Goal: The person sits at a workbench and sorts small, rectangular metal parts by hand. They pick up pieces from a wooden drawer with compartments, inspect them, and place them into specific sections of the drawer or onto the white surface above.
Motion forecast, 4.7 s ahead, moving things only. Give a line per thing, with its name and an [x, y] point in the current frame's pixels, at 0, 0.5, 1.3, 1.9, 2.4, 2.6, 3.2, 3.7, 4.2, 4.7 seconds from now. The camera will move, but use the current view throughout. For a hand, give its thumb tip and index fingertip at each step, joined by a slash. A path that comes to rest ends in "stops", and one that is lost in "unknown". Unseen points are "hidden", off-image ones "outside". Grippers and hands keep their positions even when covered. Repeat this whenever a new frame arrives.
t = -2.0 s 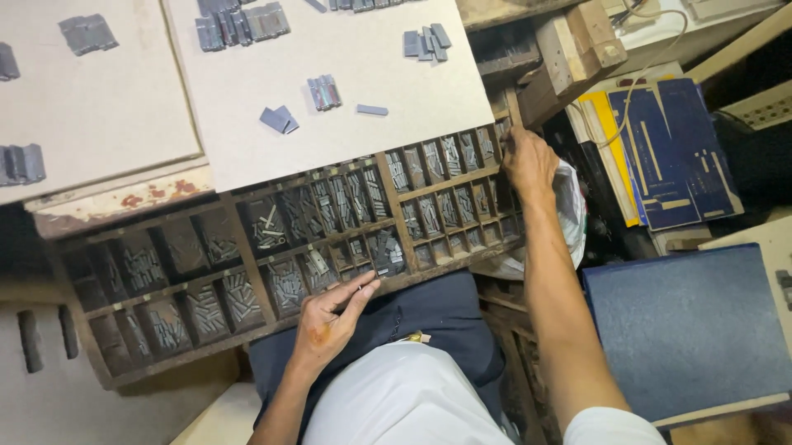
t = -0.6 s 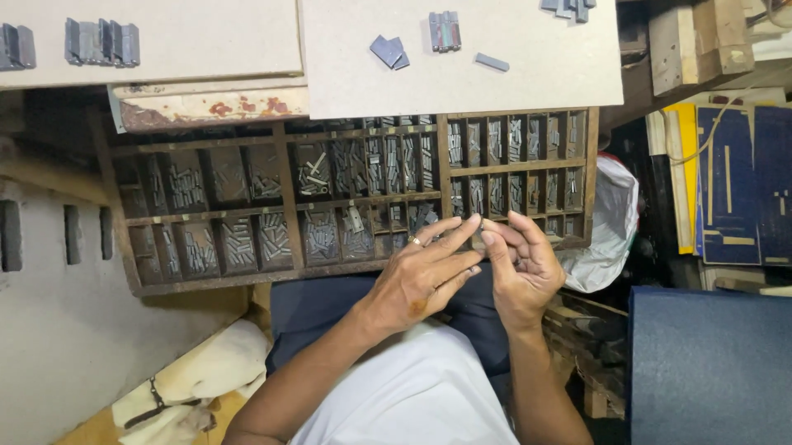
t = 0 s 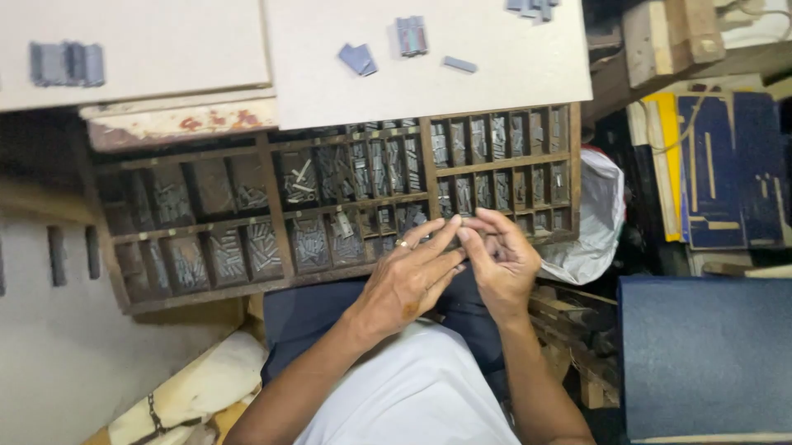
small stack of metal type pieces: [460, 258] hidden hidden hidden [487, 256] [489, 256] [483, 250] [474, 262] [473, 268] [466, 263]
small grey metal type piece: hidden hidden hidden hidden [494, 204] [496, 203] [490, 211] [490, 222] [485, 228] [471, 241]
left hand: [460, 265]/[469, 254] [437, 273]/[451, 259] [420, 277]/[428, 255] [421, 271]/[431, 248] [484, 252]/[501, 240] [494, 251]/[508, 239] [478, 252]/[494, 239] [478, 262]/[493, 251] [474, 270]/[492, 260] [467, 266]/[481, 257]
right hand: [462, 228]/[478, 209] [576, 83]/[584, 76] [549, 95]/[551, 96] [551, 98]/[548, 104] [506, 199]/[497, 193] [498, 206]/[492, 206] [505, 211]/[494, 206] [498, 227]/[499, 218] [480, 229]/[488, 224] [475, 233]/[481, 222]

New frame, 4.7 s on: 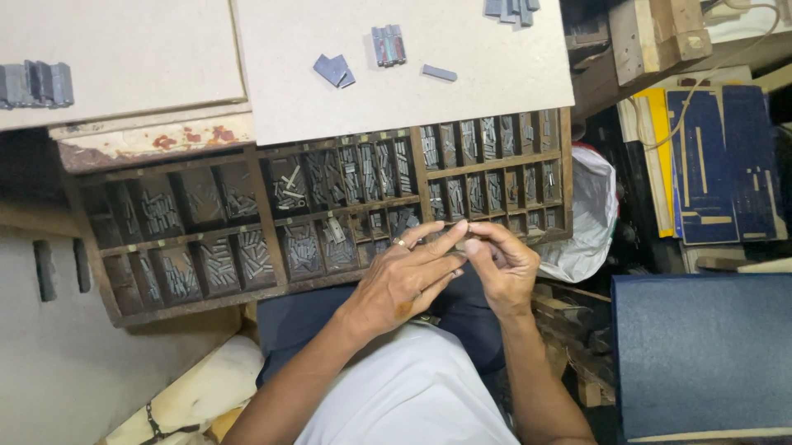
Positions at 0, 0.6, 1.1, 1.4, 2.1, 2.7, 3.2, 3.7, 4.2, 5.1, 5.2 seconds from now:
small stack of metal type pieces: [458, 268] [437, 269] [411, 267] [423, 265] [407, 260] [392, 254] hidden hidden hidden hidden hidden
left hand: [459, 272]/[473, 262] [438, 273]/[454, 258] [415, 269]/[421, 255] [429, 267]/[433, 253] [440, 240]/[450, 222] [383, 251]/[390, 234] [282, 249]/[287, 233] [164, 165]/[159, 167] [196, 182]/[180, 169] stops
right hand: [467, 236]/[473, 226] [561, 83]/[563, 76] [570, 194]/[565, 173] [571, 141]/[582, 117] [542, 131]/[547, 121] [386, 261]/[389, 243] [374, 259]/[368, 247] [447, 242]/[442, 239] [554, 151]/[553, 123] stops

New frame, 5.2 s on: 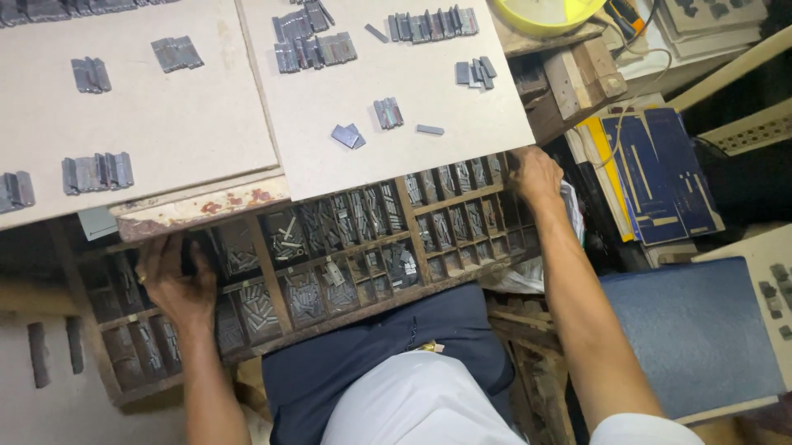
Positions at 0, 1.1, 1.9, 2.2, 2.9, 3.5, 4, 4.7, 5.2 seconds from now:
right hand: [516, 174]/[513, 155] [517, 176]/[517, 163] [517, 154]/[518, 158] [524, 156]/[519, 160] [525, 158]/[519, 157] [516, 172]/[517, 161] stops

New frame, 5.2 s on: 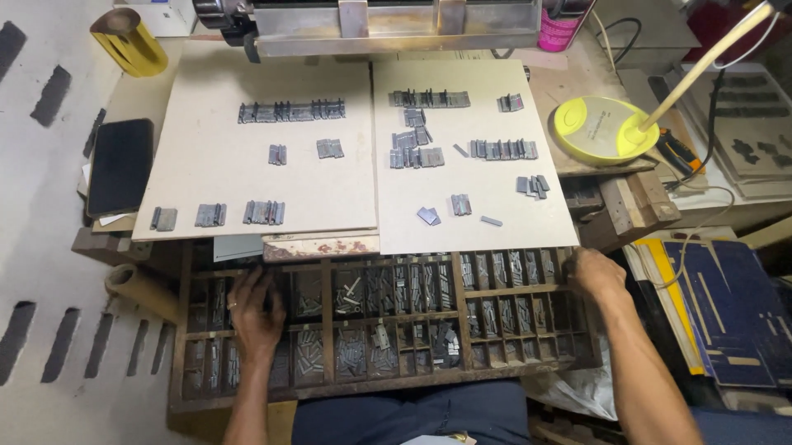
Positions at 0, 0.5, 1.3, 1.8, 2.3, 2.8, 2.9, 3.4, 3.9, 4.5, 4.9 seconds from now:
left hand: [274, 287]/[272, 274] [440, 336]/[457, 322] [459, 334]/[467, 323] [466, 328]/[470, 319] [470, 333]/[469, 323] [468, 337]/[466, 323] [465, 336]/[464, 323] [466, 331]/[469, 322] [457, 332]/[462, 323] [461, 338]/[465, 329] [461, 346]/[467, 337]
right hand: [573, 276]/[577, 268] [484, 328]/[480, 327] [470, 331]/[466, 322] [471, 330]/[471, 321] [477, 332]/[475, 324] [484, 337]/[484, 326] [485, 337]/[485, 327] [487, 334]/[489, 325] [479, 330]/[476, 326] [481, 343]/[477, 328] [476, 346]/[474, 338]

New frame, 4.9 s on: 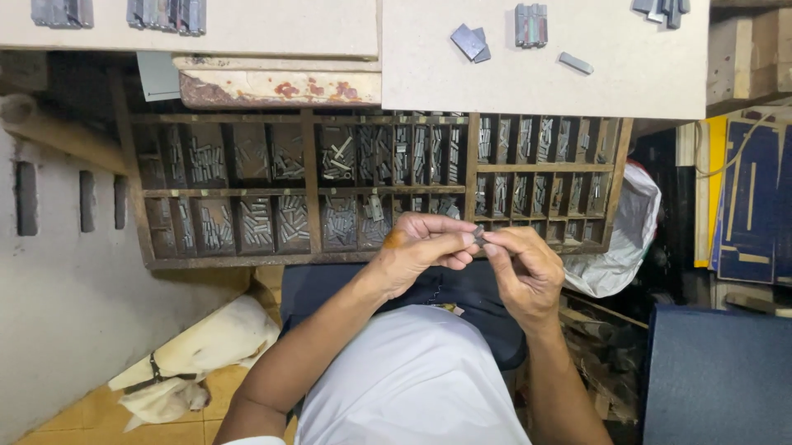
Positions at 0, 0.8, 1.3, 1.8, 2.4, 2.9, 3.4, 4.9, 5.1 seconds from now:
small stack of metal type pieces: [479, 235] [471, 248] [459, 237] [460, 230] [462, 235] [464, 237] [459, 235] [467, 241] [467, 243]
left hand: [470, 239]/[477, 228] [462, 253]/[468, 245] [454, 248]/[458, 231] [453, 236]/[465, 228] [454, 235]/[468, 227] [454, 237]/[468, 228] [451, 237]/[464, 226] [461, 243]/[473, 229] [463, 244]/[474, 229]
right hand: [489, 242]/[488, 233] [478, 244]/[475, 243] [468, 233]/[465, 230] [466, 234]/[464, 226] [468, 242]/[470, 221] [484, 245]/[486, 219] [488, 241]/[488, 231] [480, 245]/[478, 238] [476, 245]/[474, 240]

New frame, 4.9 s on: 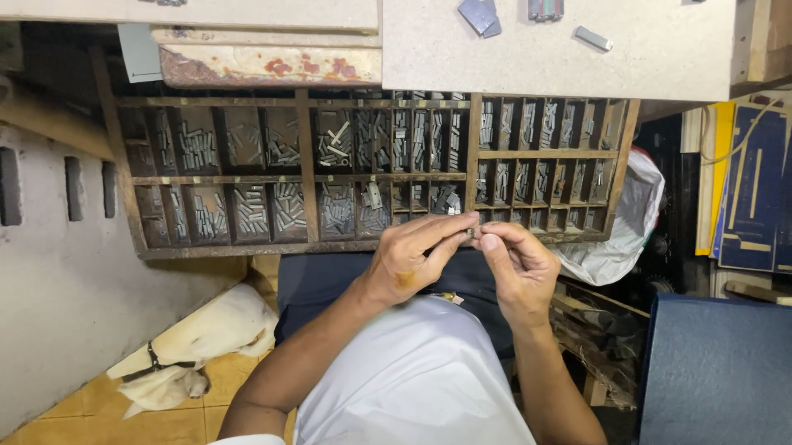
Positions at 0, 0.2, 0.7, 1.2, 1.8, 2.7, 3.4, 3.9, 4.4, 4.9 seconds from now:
small stack of metal type pieces: [471, 231] [472, 233] [472, 232] [456, 233] [459, 228] [459, 218] [485, 242] [484, 243] [483, 245] [483, 250]
thin metal type spacer: hidden hidden hidden hidden hidden [514, 190] [493, 238] hidden hidden hidden
left hand: [465, 233]/[478, 218] [467, 234]/[479, 219] [465, 235]/[477, 219] [450, 238]/[460, 234] [453, 237]/[463, 215] [449, 226]/[464, 225] [482, 242]/[492, 218] [481, 241]/[490, 217] [482, 245]/[494, 220] [484, 250]/[495, 221]
right hand: [484, 235]/[483, 228] [480, 235]/[479, 229] [480, 235]/[475, 230] [613, 173]/[614, 159] [625, 138]/[623, 139] [525, 195]/[519, 181] [508, 237]/[493, 235] [492, 240]/[477, 237] [504, 245]/[492, 231] [501, 254]/[491, 234]

